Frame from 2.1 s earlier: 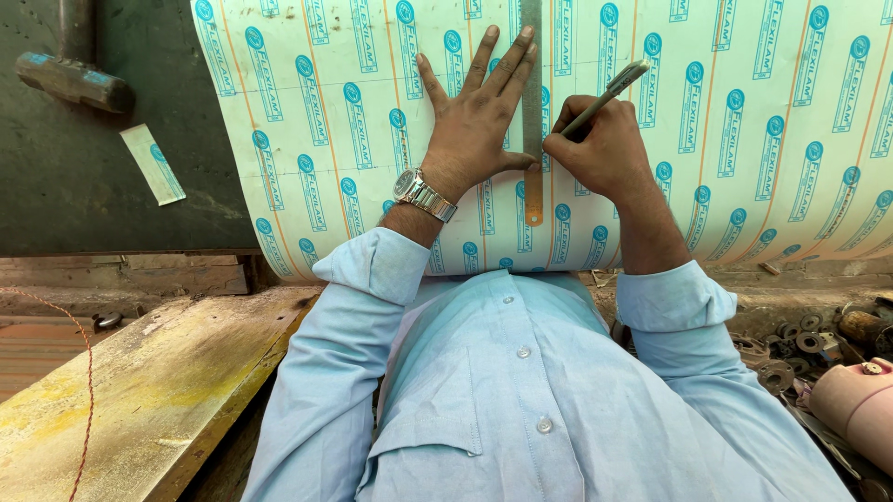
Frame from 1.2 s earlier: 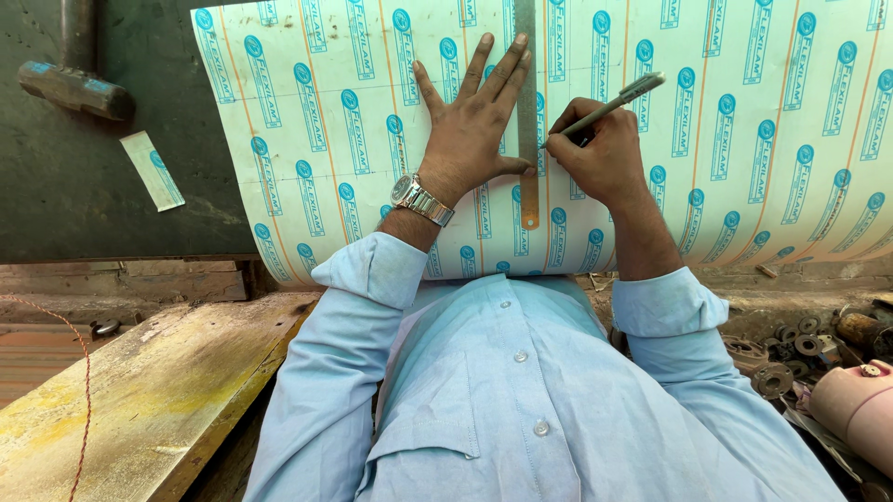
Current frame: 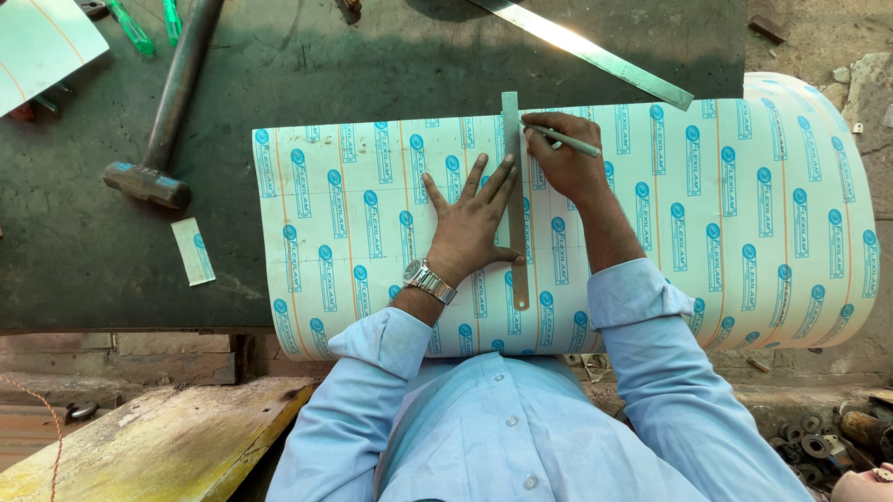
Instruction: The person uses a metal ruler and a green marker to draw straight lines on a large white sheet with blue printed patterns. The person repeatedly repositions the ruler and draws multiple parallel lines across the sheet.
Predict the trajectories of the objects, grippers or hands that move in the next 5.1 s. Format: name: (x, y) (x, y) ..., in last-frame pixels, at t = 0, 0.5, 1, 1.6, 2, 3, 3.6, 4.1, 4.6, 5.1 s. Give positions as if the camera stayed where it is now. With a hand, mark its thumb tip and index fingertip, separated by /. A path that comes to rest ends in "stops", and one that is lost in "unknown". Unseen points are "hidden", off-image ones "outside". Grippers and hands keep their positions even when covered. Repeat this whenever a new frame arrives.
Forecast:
short steel ruler: (515, 199) (515, 196) (518, 199) (519, 205) (500, 216) (526, 218) (541, 221) stops
green marker pen: (564, 139) (566, 146) (581, 220) (591, 241) (650, 306) (656, 322) (579, 304) stops
left hand: (520, 273)/(515, 173) (520, 273)/(514, 171) (518, 272)/(517, 174) (523, 277)/(516, 176) (504, 282)/(495, 177) (530, 278)/(524, 172) (540, 266)/(538, 171) stops
right hand: (530, 129)/(526, 116) (535, 139)/(527, 126) (546, 224)/(533, 217) (553, 244)/(542, 239) (605, 262)/(606, 268) (627, 275)/(627, 273) (558, 262)/(566, 255) stops

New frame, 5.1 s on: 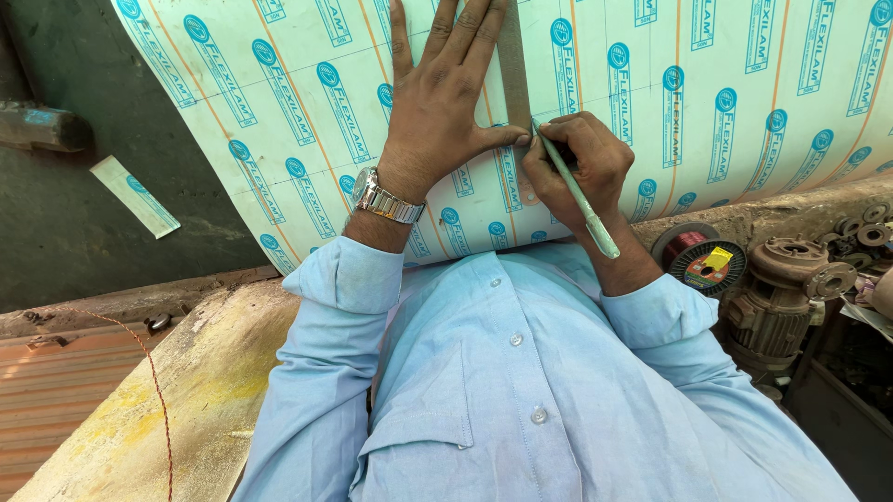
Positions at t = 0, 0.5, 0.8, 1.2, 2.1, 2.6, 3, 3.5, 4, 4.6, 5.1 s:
left hand: (527, 146)/outside (528, 146)/outside (528, 150)/outside (530, 150)/(498, 0) (528, 149)/(496, 2) (526, 147)/(497, 3) (527, 150)/(494, 4) (528, 146)/(492, 7) (530, 143)/(494, 16) (525, 139)/(494, 26) (530, 143)/(492, 14)

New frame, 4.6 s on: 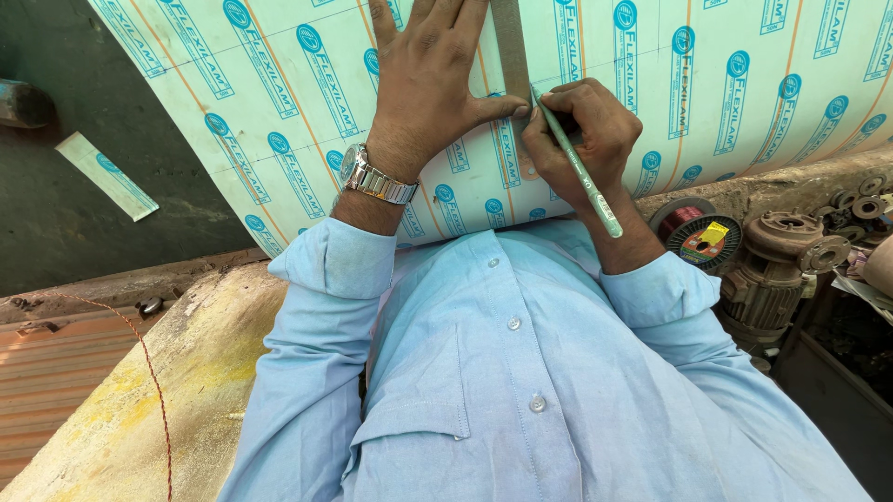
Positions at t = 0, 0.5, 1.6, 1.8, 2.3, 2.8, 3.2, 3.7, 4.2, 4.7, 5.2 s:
short steel ruler: (512, 56) (511, 51) (512, 49) (510, 51) (509, 46) (494, 5) (492, 19) (494, 21) (496, 21) (499, 4) (507, 28)
green marker pen: (575, 162) (574, 162) (579, 163) (575, 162) (570, 165) (565, 143) outside outside outside outside (608, 33)
left hand: (522, 110)/outside (527, 113)/outside (526, 114)/outside (528, 114)/outside (522, 122)/outside (515, 124)/outside (510, 137)/outside (515, 139)/outside (514, 138)/outside (514, 124)/outside (523, 124)/outside
right hand: (537, 105)/(547, 103) (536, 104)/(546, 104) (540, 105)/(550, 103) (540, 106)/(550, 104) (533, 108)/(544, 107) (525, 93)/(535, 85) outside outside outside outside (540, 74)/(546, 73)

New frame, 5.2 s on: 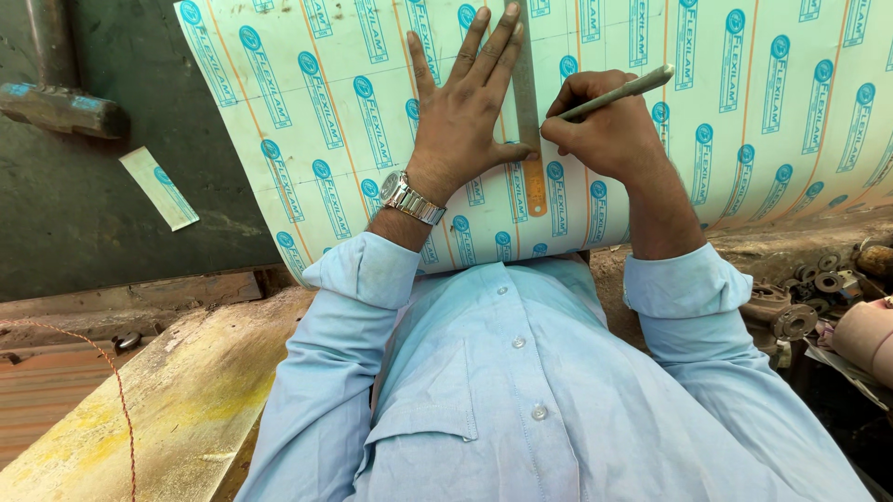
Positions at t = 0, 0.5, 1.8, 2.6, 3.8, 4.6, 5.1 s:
short steel ruler: (525, 86) (524, 87) (515, 73) (507, 81) (516, 105) stops
green marker pen: (608, 98) (608, 95) outside (642, 179) (589, 207) (574, 204) (573, 201)
left hand: (531, 167)/(518, 28) (532, 169)/(517, 27) (527, 175)/(510, 36) (517, 179)/(499, 33) (525, 180)/(506, 37) stops
right hand: (550, 125)/(555, 125) (551, 131)/(556, 129) outside (606, 123)/(610, 121) (550, 158)/(556, 154) (540, 154)/(549, 152) (538, 155)/(544, 153)

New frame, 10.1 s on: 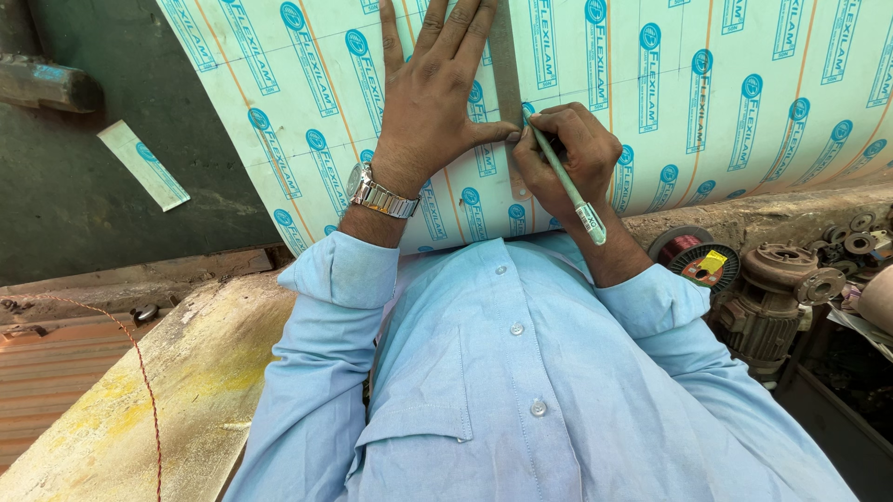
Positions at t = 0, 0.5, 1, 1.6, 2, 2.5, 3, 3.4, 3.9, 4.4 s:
short steel ruler: (507, 72) (503, 69) (495, 57) (488, 56) (486, 54) (489, 53) (488, 49) (489, 61) stops
green marker pen: (564, 179) (563, 175) (562, 156) outside outside outside outside (581, 50) (569, 3) (580, 21)
left hand: (515, 142)/outside (516, 148)/outside (513, 149)/outside (505, 159)/(479, 1) (505, 160)/(477, 7) (508, 160)/(480, 11) (506, 161)/(478, 8) (504, 148)/(480, 1) (503, 149)/outside (503, 145)/outside
right hand: (528, 125)/(536, 124) (526, 125)/(536, 124) (522, 114)/(529, 109) outside outside outside outside (518, 89)/(524, 86) (506, 4)/outside (510, 48)/(511, 48)

